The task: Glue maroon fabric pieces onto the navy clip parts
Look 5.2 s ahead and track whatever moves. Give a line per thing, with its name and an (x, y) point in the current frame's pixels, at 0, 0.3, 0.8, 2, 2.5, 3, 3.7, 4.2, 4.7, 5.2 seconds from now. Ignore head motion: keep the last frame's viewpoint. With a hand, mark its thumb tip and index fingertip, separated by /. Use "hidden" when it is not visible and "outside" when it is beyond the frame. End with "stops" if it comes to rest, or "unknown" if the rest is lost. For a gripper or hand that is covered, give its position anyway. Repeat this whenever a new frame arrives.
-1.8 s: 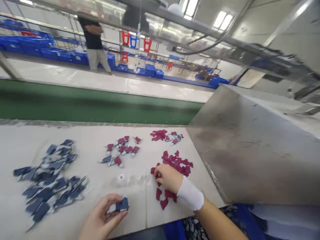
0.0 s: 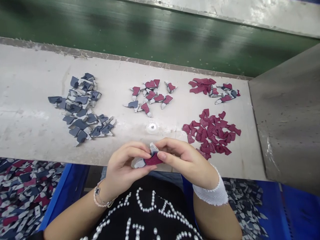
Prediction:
translucent glue bottle: (152, 128) (152, 128) (152, 128) (152, 128) (152, 128) (152, 128) (158, 123) (185, 124) (219, 154) (212, 150)
navy and gray clip part: (150, 155) (152, 156) (151, 155) (151, 160) (146, 164) (146, 156) (137, 103) (138, 102) stops
maroon fabric piece: (153, 159) (154, 160) (153, 159) hidden hidden hidden hidden hidden (140, 98) (140, 98)
navy and gray clip part: (133, 105) (133, 105) (133, 105) (133, 105) (133, 105) (133, 105) hidden hidden (111, 98) (113, 106)
left hand: (152, 166)/(149, 158) (153, 166)/(152, 158) (153, 164)/(151, 158) (154, 166)/(142, 166) (155, 170)/(149, 166) (148, 160)/(146, 158) (131, 104)/(133, 103) (127, 95)/(129, 92) (111, 101)/(114, 94) (104, 99)/(114, 97)
right hand: (156, 151)/(152, 155) (158, 152)/(156, 158) (159, 151)/(154, 157) (157, 164)/(148, 163) (156, 169)/(147, 169) (149, 160)/(145, 157) (154, 131)/(152, 118) (181, 129)/(176, 114) (199, 161)/(198, 138) (197, 168)/(186, 146)

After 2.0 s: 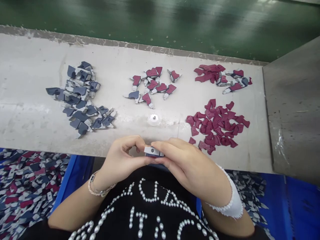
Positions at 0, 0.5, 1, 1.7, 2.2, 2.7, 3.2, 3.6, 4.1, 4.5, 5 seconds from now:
translucent glue bottle: (154, 119) (154, 119) (154, 119) (160, 114) (190, 113) (229, 146) (221, 141) (215, 152) (201, 152) (198, 154) (195, 155)
navy and gray clip part: (153, 152) (148, 156) (147, 148) (137, 94) (139, 92) stops
navy and gray clip part: (134, 95) (134, 95) (134, 95) hidden hidden (110, 89) (110, 96) (151, 127) (159, 140) stops
left hand: (156, 158)/(143, 158) (156, 162)/(151, 157) (150, 152)/(147, 150) (131, 94)/(133, 94) (127, 84)/(129, 81) (111, 91)/(113, 84) (100, 87)/(112, 85) (147, 122)/(148, 115) (166, 149)/(160, 128) (164, 152)/(161, 131) (162, 151)/(160, 130)
right hand: (159, 156)/(150, 155) (158, 161)/(148, 161) (150, 152)/(147, 149) (155, 122)/(154, 109) (185, 120)/(180, 104) (205, 153)/(204, 129) (203, 161)/(191, 137) (190, 168)/(184, 141) (173, 154)/(183, 145) (167, 155)/(179, 146) (166, 153)/(172, 144)

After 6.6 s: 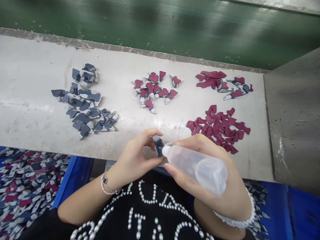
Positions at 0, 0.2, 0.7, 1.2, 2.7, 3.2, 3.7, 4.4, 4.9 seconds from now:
translucent glue bottle: (196, 168) (195, 169) (193, 168) (191, 167) (198, 168) (196, 132) (160, 124) (164, 125) (164, 125)
navy and gray clip part: (159, 146) (159, 147) (159, 146) (157, 145) (157, 145) (145, 153) (138, 141) (144, 144) (156, 144)
maroon fabric piece: hidden hidden hidden hidden hidden hidden hidden (186, 130) (160, 149)
left hand: (160, 157)/(161, 135) (160, 157)/(161, 135) (159, 156)/(161, 136) (157, 155)/(159, 134) (161, 154)/(158, 134) (158, 164)/(142, 143) (149, 150)/(138, 138) (150, 148)/(143, 142) (159, 149)/(155, 144)
right hand: (167, 166)/(176, 155) (167, 166)/(177, 156) (165, 167)/(177, 157) (165, 168)/(174, 158) (170, 165)/(181, 159) (196, 146)/(197, 117) (156, 130)/(155, 116) (184, 131)/(183, 129) (164, 147)/(166, 147)

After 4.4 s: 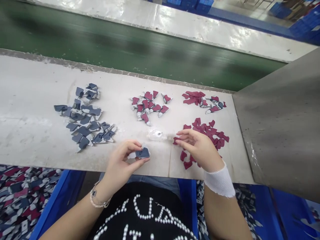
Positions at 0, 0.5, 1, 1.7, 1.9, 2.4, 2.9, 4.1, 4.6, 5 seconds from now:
translucent glue bottle: (158, 135) (158, 135) (158, 135) (158, 135) (158, 135) (158, 135) (158, 135) (158, 135) (159, 132) (194, 138)
navy and gray clip part: (142, 153) (152, 153) (153, 154) (151, 160) (151, 162) (156, 160) (155, 165) (138, 119) hidden hidden
maroon fabric piece: (177, 140) (156, 157) (155, 156) (153, 164) (152, 165) (155, 166) (155, 170) (138, 121) hidden hidden
left hand: (147, 157)/(141, 151) (155, 157)/(152, 152) (157, 161)/(153, 156) (157, 168)/(152, 162) (157, 171)/(149, 165) (154, 166)/(153, 159) (161, 179)/(156, 174) (144, 126)/(140, 126) (108, 113)/(109, 108) (103, 113)/(105, 109)
right hand: (176, 141)/(175, 138) (160, 154)/(161, 155) (159, 155)/(163, 155) (157, 157)/(155, 159) (158, 161)/(154, 164) (157, 164)/(153, 160) (158, 168)/(158, 177) (162, 148)/(161, 140) (154, 138)/(151, 130) (185, 149)/(182, 128)

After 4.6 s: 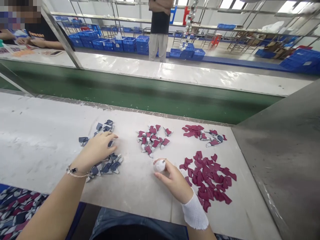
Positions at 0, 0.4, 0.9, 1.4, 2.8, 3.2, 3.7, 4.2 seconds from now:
translucent glue bottle: (159, 166) (187, 176) (193, 180) (186, 179) (195, 185) (189, 191) (173, 193) (170, 190)
navy and gray clip part: hidden (112, 143) (138, 170) (151, 179) (156, 191) (152, 176) (153, 187) (153, 186)
left hand: (118, 145)/(120, 139) (115, 144)/(117, 140) (143, 170)/(145, 170) (157, 185)/(159, 178) (154, 190)/(162, 190) (156, 185)/(153, 164) (160, 197)/(153, 181) (159, 197)/(153, 181)
right hand: (155, 172)/(154, 163) (183, 187)/(181, 163) (189, 188)/(181, 171) (186, 189)/(178, 174) (194, 200)/(186, 180) (179, 202)/(180, 184) (160, 199)/(164, 187) (159, 196)/(161, 185)

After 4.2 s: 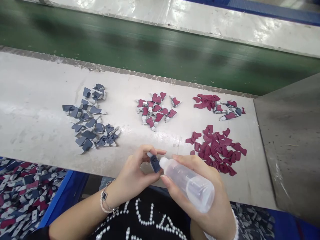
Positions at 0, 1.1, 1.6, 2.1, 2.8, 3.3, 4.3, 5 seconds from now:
translucent glue bottle: (189, 183) (197, 193) (194, 196) (195, 193) (195, 201) (201, 191) (191, 153) (171, 142)
navy and gray clip part: (155, 162) (158, 164) (159, 165) (159, 165) (158, 162) (157, 162) (147, 157) (145, 157)
left hand: (162, 172)/(155, 157) (163, 173)/(158, 158) (164, 175)/(160, 159) (160, 174)/(162, 159) (163, 170)/(158, 157) (163, 169)/(158, 155) (156, 165)/(146, 151) (150, 161)/(146, 155)
right hand: (164, 177)/(168, 166) (169, 187)/(175, 174) (168, 189)/(175, 185) (169, 188)/(174, 175) (168, 194)/(178, 190) (175, 183)/(181, 177) (186, 163)/(183, 138) (195, 137)/(193, 132)

